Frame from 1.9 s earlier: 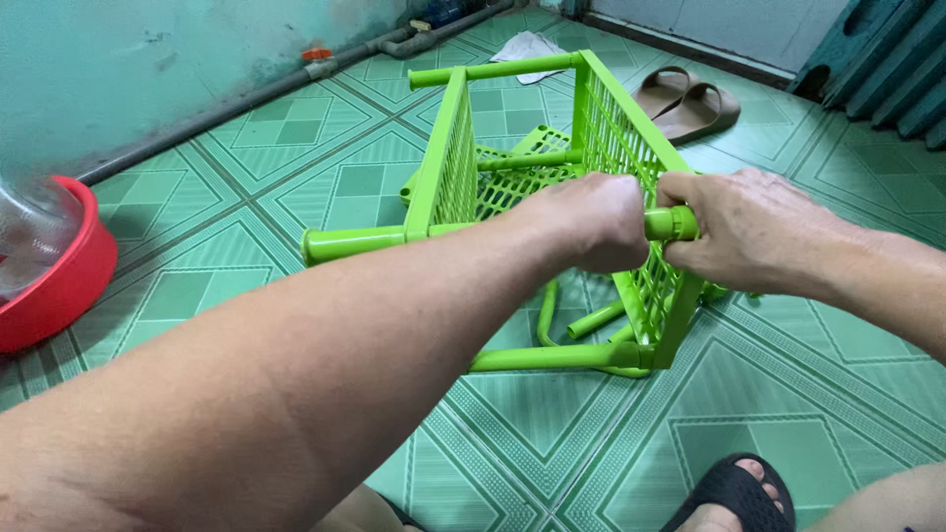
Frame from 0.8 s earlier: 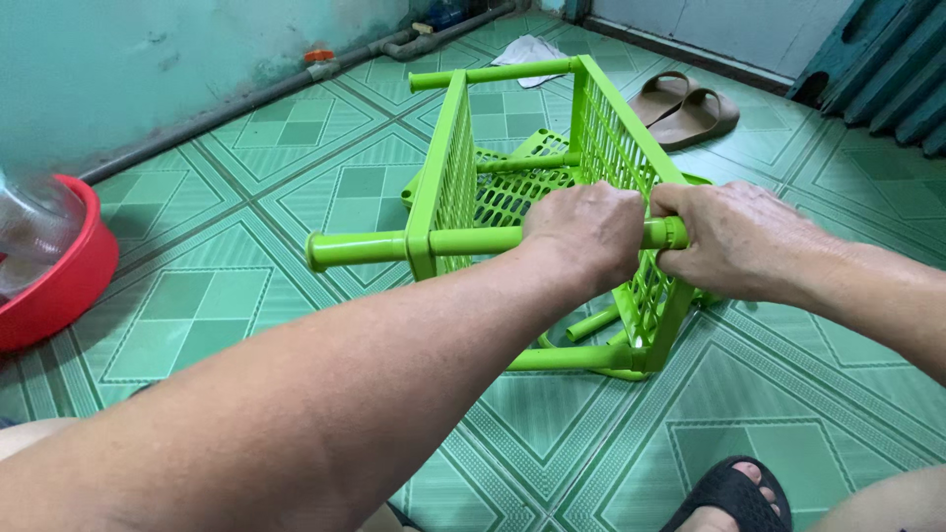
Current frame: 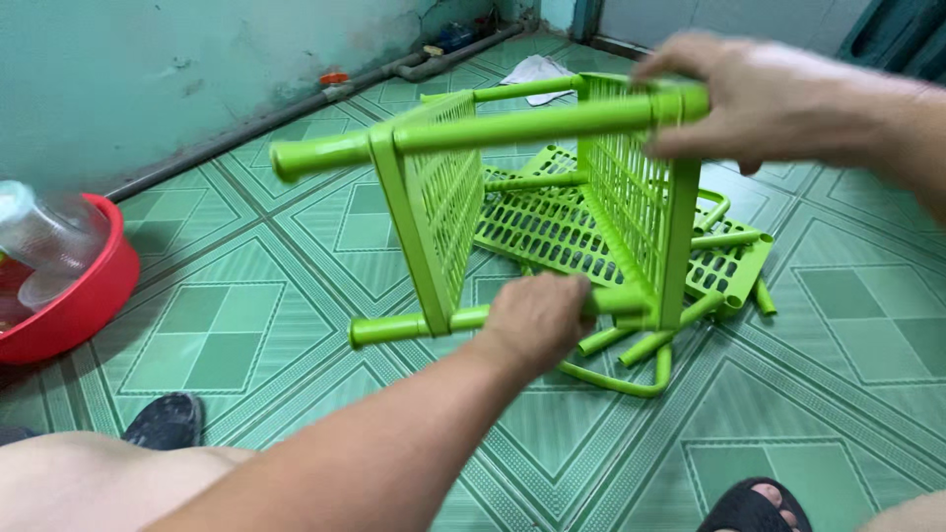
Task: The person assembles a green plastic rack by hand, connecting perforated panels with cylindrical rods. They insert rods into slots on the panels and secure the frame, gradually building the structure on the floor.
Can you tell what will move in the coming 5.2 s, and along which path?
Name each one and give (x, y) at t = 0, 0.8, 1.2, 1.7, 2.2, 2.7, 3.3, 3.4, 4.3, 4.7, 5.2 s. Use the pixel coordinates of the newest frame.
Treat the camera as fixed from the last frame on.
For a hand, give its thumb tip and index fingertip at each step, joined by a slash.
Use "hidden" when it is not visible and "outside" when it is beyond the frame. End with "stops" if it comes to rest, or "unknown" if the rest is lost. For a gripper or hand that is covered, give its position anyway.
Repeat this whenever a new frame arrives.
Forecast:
green plastic rack frame: (532, 207) (518, 91) (527, 79) (536, 93) (540, 92) (537, 84) (546, 75) (553, 82) (541, 83) (543, 76) (541, 88)
left hand: (590, 321)/(578, 307) (627, 110)/(603, 84) (620, 148)/(593, 127) (630, 168)/(605, 146) (662, 173)/(606, 150) (726, 107)/(625, 168) (652, 155)/(597, 140) (657, 164)/(608, 147) (617, 113)/(618, 110) (655, 191)/(613, 178) (610, 157)/(609, 152)
right hand: (654, 151)/(662, 80) (677, 129)/(689, 31) (706, 129)/(716, 86) (706, 145)/(712, 100) outside/(672, 19) outside/(682, 18) (739, 156)/(708, 48) (711, 139)/(711, 42) (689, 143)/(703, 102) (691, 160)/(712, 124) (694, 166)/(705, 129)

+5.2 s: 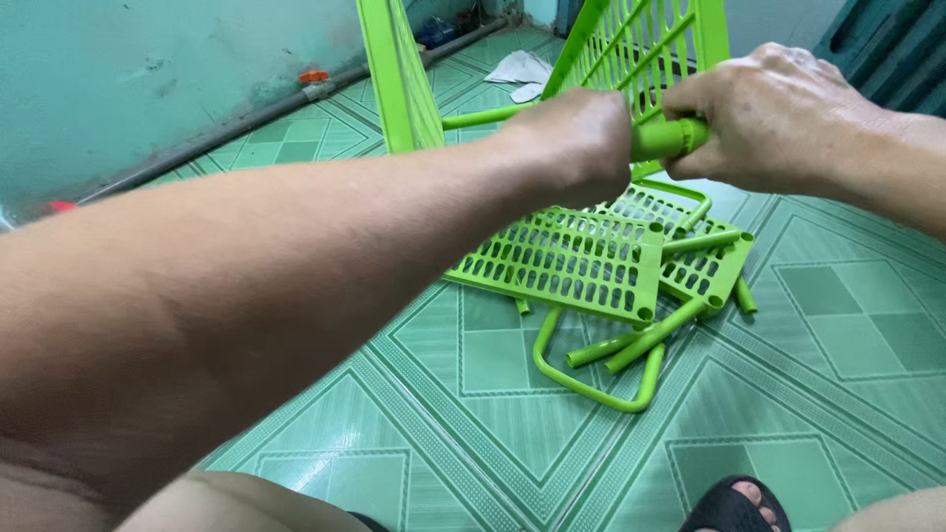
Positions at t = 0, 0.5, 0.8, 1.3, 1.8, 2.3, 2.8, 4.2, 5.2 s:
green plastic rack frame: (525, 96) (520, 108) (510, 127) (403, 198) (377, 232) (378, 246) (378, 248) (414, 262) (400, 255)
green plastic rod: (605, 349) (605, 349) (605, 349) (605, 349) (605, 349) (605, 349) (605, 349) (595, 321) (622, 288)
green plastic rod: (655, 334) (655, 334) (655, 334) (655, 334) (655, 334) (655, 334) (655, 334) (599, 264) (530, 238)
left hand: (594, 168)/(594, 161) (596, 187)/(586, 184) (597, 209)/(591, 208) (467, 290)/(464, 299) (431, 365)/(430, 354) (412, 403)/(411, 391) (504, 232)/(496, 244) (526, 267)/(514, 284) (538, 264)/(511, 244)
right hand: (679, 177)/(690, 139) (659, 207)/(629, 121) (749, 11)/(720, 33) (525, 221)/(517, 156) (506, 327)/(481, 268) (671, 367)/(662, 353) (659, 359)/(628, 329) (587, 295)/(596, 291) (583, 261)/(575, 278)

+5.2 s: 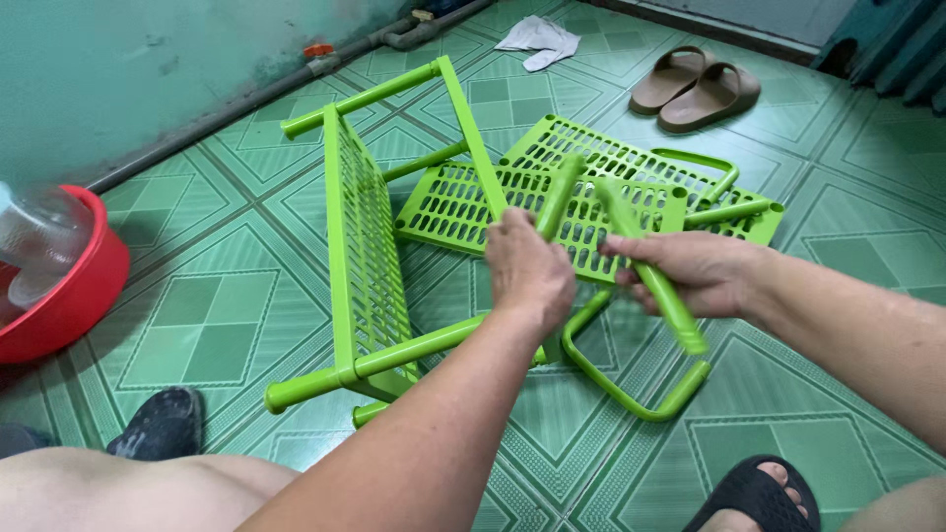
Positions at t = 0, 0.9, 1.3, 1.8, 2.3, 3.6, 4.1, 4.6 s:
green plastic rack frame: (414, 236) (419, 232) (419, 233) (420, 235) (420, 232) (423, 233) (425, 208) (450, 219)
green plastic rod: (650, 269) (624, 296) (640, 247) (642, 281) (640, 280) (631, 279) (647, 259) (667, 233)
green plastic rod: (553, 214) (511, 260) (500, 264) (493, 273) (495, 279) (483, 322) (460, 160) (502, 220)
left hand: (559, 244)/(531, 223) (539, 262)/(527, 274) (540, 263)/(531, 273) (537, 263)/(526, 274) (536, 262)/(526, 271) (493, 376)/(471, 361) (474, 232)/(458, 222) (522, 297)/(519, 270)
right hand: (608, 240)/(599, 259) (615, 320)/(604, 295) (641, 224)/(639, 234) (654, 260)/(648, 270) (651, 259)/(636, 268) (578, 332)/(559, 297) (561, 215)/(561, 154) (566, 277)/(553, 237)

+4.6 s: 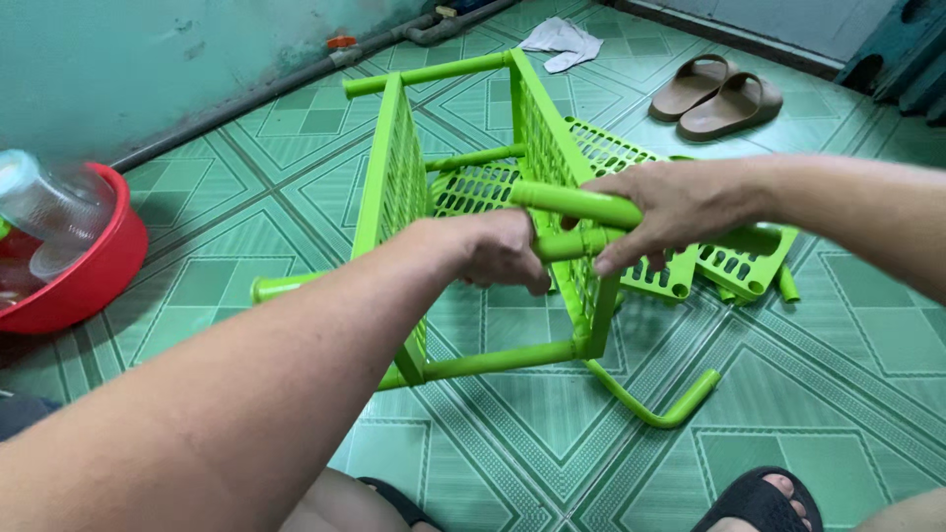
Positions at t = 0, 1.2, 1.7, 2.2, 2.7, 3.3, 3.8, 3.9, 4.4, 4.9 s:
green plastic rack frame: (473, 214) (471, 202) (447, 201) (431, 196) (427, 198) (413, 151) (403, 134) (405, 131) (406, 129) (400, 116)
green plastic rod: (695, 236) (692, 252) (642, 285) (605, 208) (600, 219) outside outside outside outside hidden
green plastic rod: (591, 207) (618, 225) (725, 257) (732, 153) (727, 175) (774, 164) (659, 231) (659, 232) (687, 195) (688, 178)
left hand: (541, 295)/(538, 268) (537, 266)/(538, 260) (457, 297)/(452, 289) (417, 279)/(323, 215) (522, 299)/(511, 303) (552, 150)/(528, 173) (546, 117)/(524, 147) (547, 113)/(527, 137) (548, 108)/(519, 123) (543, 94)/(522, 116)
right hand: (588, 276)/(574, 237) (588, 284)/(591, 252) (663, 288)/(660, 272) (656, 170)/(656, 192) (661, 180)/(659, 193) (773, 85)/(707, 140) (607, 248)/(603, 212) (604, 252)/(596, 210) (613, 238)/(596, 190) (619, 222)/(601, 177)

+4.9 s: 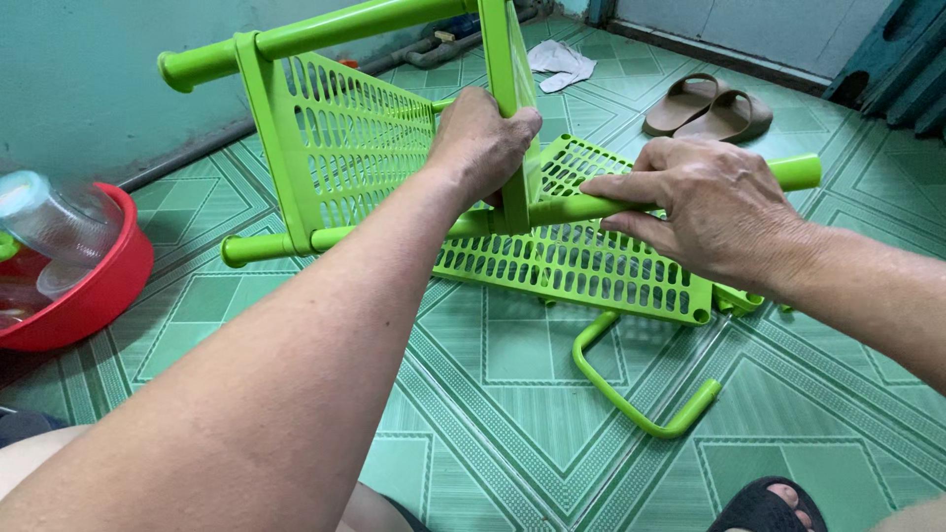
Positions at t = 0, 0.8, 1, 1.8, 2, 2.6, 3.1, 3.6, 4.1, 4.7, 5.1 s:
green plastic rack frame: (399, 136) (403, 144) (403, 146) (412, 150) (415, 130) (407, 123) (314, 101) (350, 144) (382, 182) (461, 257) (465, 241)
green plastic rod: (673, 191) (638, 208) (661, 208) (681, 205) (681, 186) (658, 171) (440, 4) hidden hidden hidden hidden
left hand: (533, 114)/(515, 134) (537, 120)/(509, 129) (541, 130)/(533, 158) (493, 248)/(482, 247) (491, 225)/(483, 224) (489, 217)/(480, 209) (398, 85)/(396, 75) unknown
right hand: (608, 233)/(591, 191) (539, 252)/(542, 187) (510, 214)/(543, 192) (513, 169)/(554, 207) (512, 149)/(568, 206) (647, 221)/(649, 175) (690, 84)/outside (664, 224)/(678, 169) (580, 260)/(608, 224) (559, 306)/(569, 304) (538, 262)/(553, 281)

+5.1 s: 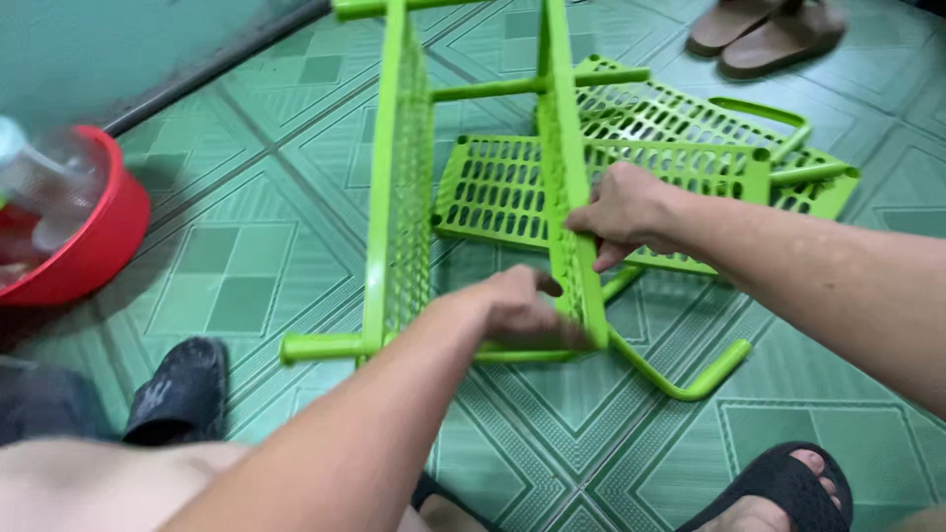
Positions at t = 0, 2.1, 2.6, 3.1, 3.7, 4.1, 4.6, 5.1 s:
green plastic rack frame: (473, 199) (492, 223) (514, 198) (476, 201) (468, 198) (464, 204) (440, 210) (434, 202)
green plastic rod: (609, 77) hidden (645, 97) (628, 86) (606, 84) (603, 89) (584, 85) (579, 97)
green plastic rod: (807, 174) hidden (835, 239) (607, 155) (569, 242) (561, 221) (509, 224) (509, 204)
green plastic rod: hidden hidden (864, 282) (715, 309) (707, 340) (705, 321) (644, 326) (632, 308)
left hand: (578, 356)/(555, 299) (563, 343)/(569, 328) (567, 336)/(575, 318) (636, 172)/(618, 178) (541, 345)/(524, 303) (522, 321)/(506, 277) (485, 318)/(470, 289) (481, 289)/(472, 264)
right hand: (559, 224)/(576, 245) (810, 305)/(815, 317) (828, 269)/(821, 278) (665, 264)/(641, 270) (715, 354)/(701, 318) (693, 326)/(678, 284) (636, 323)/(611, 272) (636, 285)/(620, 252)

